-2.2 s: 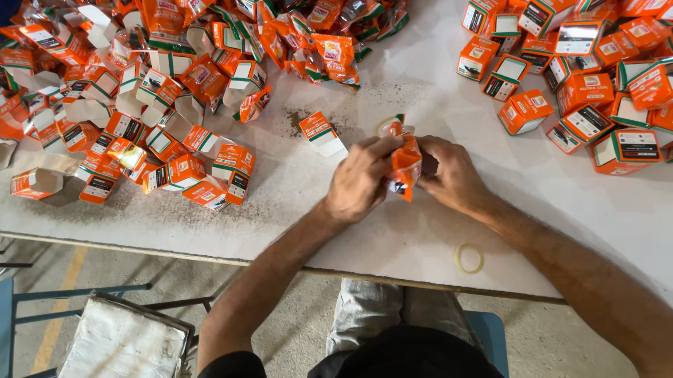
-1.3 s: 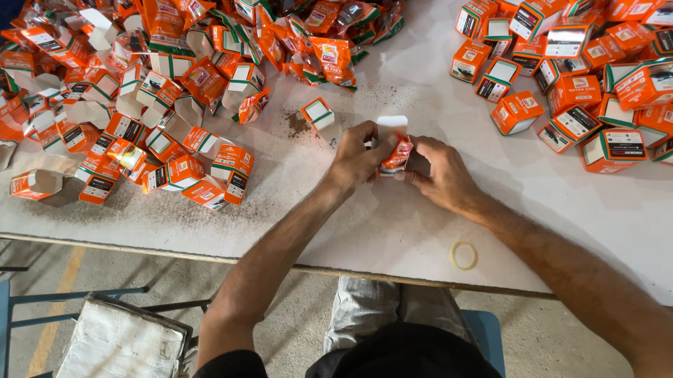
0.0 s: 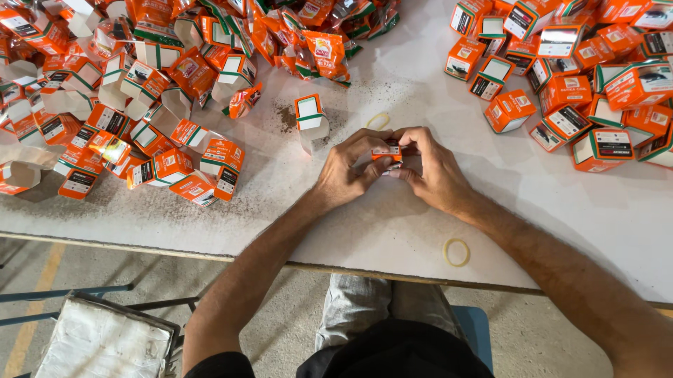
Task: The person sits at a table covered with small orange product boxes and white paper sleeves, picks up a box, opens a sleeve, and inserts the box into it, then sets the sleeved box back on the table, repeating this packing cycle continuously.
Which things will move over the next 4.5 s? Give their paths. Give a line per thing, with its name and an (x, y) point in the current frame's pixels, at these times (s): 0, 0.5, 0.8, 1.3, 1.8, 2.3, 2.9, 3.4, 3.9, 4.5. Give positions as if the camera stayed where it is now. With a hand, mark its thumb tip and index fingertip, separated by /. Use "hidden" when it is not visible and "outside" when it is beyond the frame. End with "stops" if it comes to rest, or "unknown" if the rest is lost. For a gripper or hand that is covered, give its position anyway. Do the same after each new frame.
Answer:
small orange carton: (387, 158) (388, 157) (522, 39) (527, 37) stops
small orange carton: (311, 118) (311, 118) (310, 114) (392, 143) (399, 154) (401, 145) (401, 148) (400, 153) (395, 153) (393, 158)
orange plastic pouch: (243, 101) (243, 101) (243, 101) (233, 105) (355, 155) (402, 168) (395, 151) (394, 161) (391, 154) hidden
left hand: (387, 163)/(387, 148) (378, 177)/(393, 160) (315, 135)/(306, 106) (273, 102)/(252, 81) (355, 157)/(358, 139) (393, 178)/(401, 145) (390, 148)/(380, 126) (385, 151)/(389, 140) (386, 151)/(382, 136) (391, 145)/(393, 141)
right hand: (392, 171)/(404, 143) (403, 169)/(397, 156) (418, 135)/(444, 85) (385, 171)/(408, 125) (392, 181)/(399, 146) (402, 179)/(405, 149) (393, 183)/(399, 146) (389, 184)/(404, 149) (392, 183)/(402, 141) (392, 178)/(407, 156)

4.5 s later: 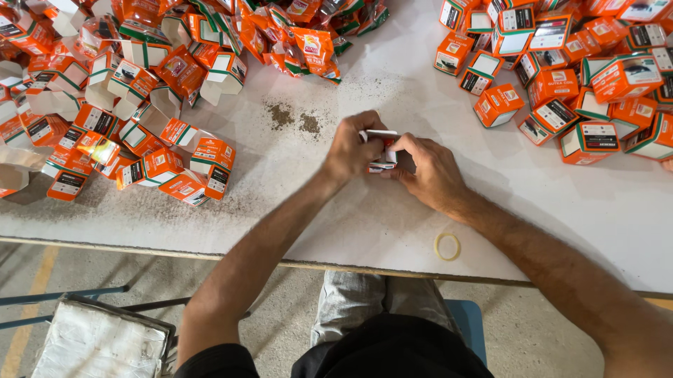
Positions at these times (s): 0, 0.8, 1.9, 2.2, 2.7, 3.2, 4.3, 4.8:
small orange carton: (213, 164) (213, 164) (411, 141) (384, 132) (390, 143) (387, 142) (381, 150) (383, 156)
orange plastic pouch: (316, 51) (316, 51) (316, 51) (326, 61) (351, 147) (385, 143) hidden hidden
left hand: (381, 140)/(383, 137) (382, 167)/(388, 154) (397, 148)/(411, 122) (329, 81)/(334, 25) (342, 151)/(361, 129) (397, 168)/(395, 140) (377, 144)/(375, 144) (383, 170)/(384, 147)
right hand: (383, 174)/(397, 151) (388, 172)/(403, 140) (428, 122)/(402, 120) (394, 157)/(398, 115) (389, 171)/(397, 133) (388, 176)/(393, 143) (385, 174)/(387, 149) (388, 169)/(402, 138)

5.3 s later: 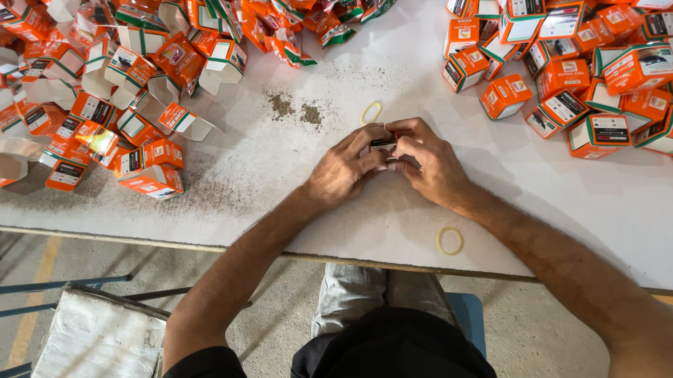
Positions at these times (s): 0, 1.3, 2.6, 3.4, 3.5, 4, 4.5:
small orange carton: (223, 64) (382, 131) (384, 135) (381, 142) (382, 141) (386, 143) (389, 144)
orange plastic pouch: (289, 48) (268, 61) (391, 140) hidden hidden hidden hidden
left hand: (385, 171)/(391, 155) (289, 79)/(297, 52) (383, 139)/(386, 122) (375, 132)/(380, 130) (381, 136)/(386, 128) (384, 159)/(386, 142) (376, 165)/(393, 141)
right hand: (393, 165)/(397, 153) (383, 156)/(398, 113) (386, 168)/(392, 138) (387, 164)/(387, 145) (387, 164)/(388, 144) (390, 159)/(406, 130) (395, 162)/(397, 151)

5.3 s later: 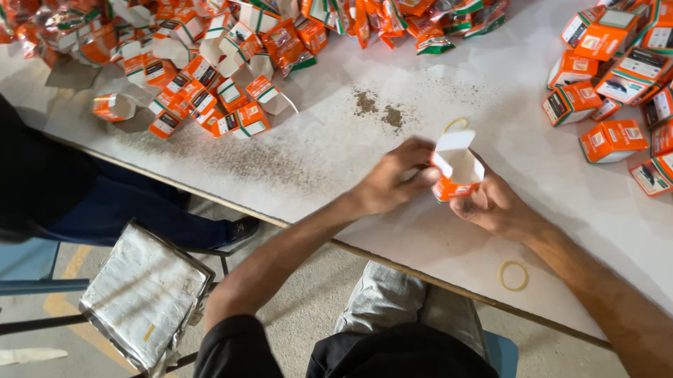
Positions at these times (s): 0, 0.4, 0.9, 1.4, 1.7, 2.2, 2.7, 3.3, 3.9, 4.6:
small orange carton: (457, 171) (470, 160) (478, 158) (469, 166) (464, 169) (460, 163) (458, 171) (426, 163) (431, 168) (506, 189)
orange plastic pouch: hidden hidden (397, 88) (407, 143) (398, 146) (454, 180) (409, 165) (382, 157) (383, 160) hidden
right hand: (450, 200)/(453, 147) (455, 183)/(470, 151) (452, 185)/(478, 143) (444, 192)/(464, 153) (435, 198)/(458, 157) (427, 204)/(448, 160) (420, 203)/(443, 153) (436, 181)/(443, 158) (434, 187)/(435, 161) (440, 195)/(447, 169)

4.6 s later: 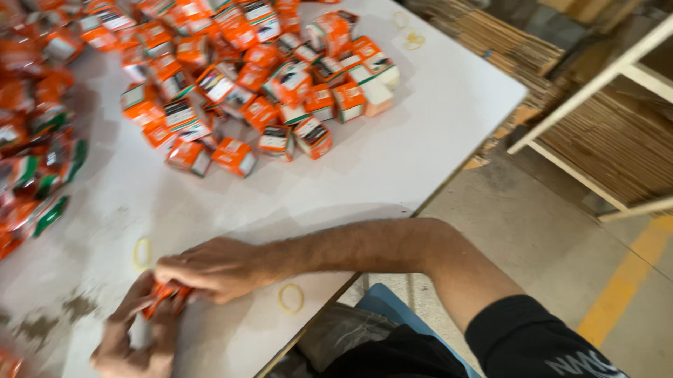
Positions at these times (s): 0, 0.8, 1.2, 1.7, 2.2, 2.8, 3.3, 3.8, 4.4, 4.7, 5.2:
small orange carton: (166, 295) (88, 212) (88, 212) (88, 212) (88, 212) (88, 212) (88, 212) (88, 212) (88, 212) (88, 212) hidden
small orange carton: hidden outside outside (157, 293) (171, 268) (173, 263) (174, 266) (173, 271) (178, 272) (179, 271) (156, 121)
orange plastic pouch: hidden outside outside outside (94, 321) (173, 275) (182, 267) hidden hidden hidden hidden
left hand: (171, 304)/(156, 289) (151, 310)/(123, 300) (62, 365)/outside (111, 307)/(89, 300) (105, 324)/(58, 306) (191, 285)/(158, 269) (170, 266)/(167, 262) (154, 275)/(160, 266) (183, 288)/(160, 281) (192, 293)/(176, 285) (49, 339)/outside
right hand: (196, 297)/(167, 284) (179, 189)/(157, 145) (184, 263)/(139, 229) (191, 300)/(158, 268) (199, 278)/(168, 244) (200, 283)/(177, 250) (196, 285)/(168, 242) (192, 286)/(167, 270) (193, 281)/(171, 254) (194, 284)/(175, 268) (183, 195)/(153, 160)

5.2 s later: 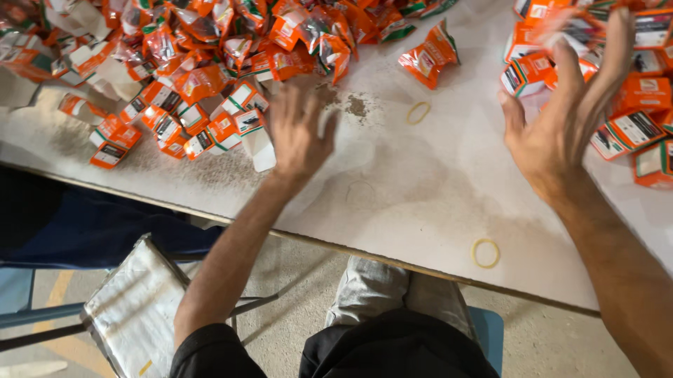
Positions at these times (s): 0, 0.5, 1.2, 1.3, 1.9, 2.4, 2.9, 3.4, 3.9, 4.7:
small orange carton: (563, 28) (475, 39) stops
small orange carton: (254, 134) (268, 120) (492, 116) (485, 121) (451, 139) (439, 140) (435, 136) (430, 139) (431, 145) (433, 150)
orange plastic pouch: (429, 56) (429, 56) (429, 56) (439, 44) (425, 134) (439, 151) (431, 143) hidden hidden hidden
left hand: (335, 115)/(325, 89) (307, 134)/(306, 115) (451, 75)/(443, 22) (452, 60)/(439, 10) (424, 154)/(416, 133) (431, 170)/(449, 134) (440, 137)/(426, 111) (434, 135)/(432, 122) (431, 134)/(435, 126) (423, 164)/(435, 149)
right hand: (505, 107)/(548, 62) (412, 181)/(417, 132) (485, 134)/(492, 100) (485, 129)/(479, 107) (442, 164)/(455, 133) (430, 168)/(445, 134) (431, 170)/(447, 128) (432, 167)/(447, 130) (433, 168)/(445, 136) (431, 169)/(462, 135)

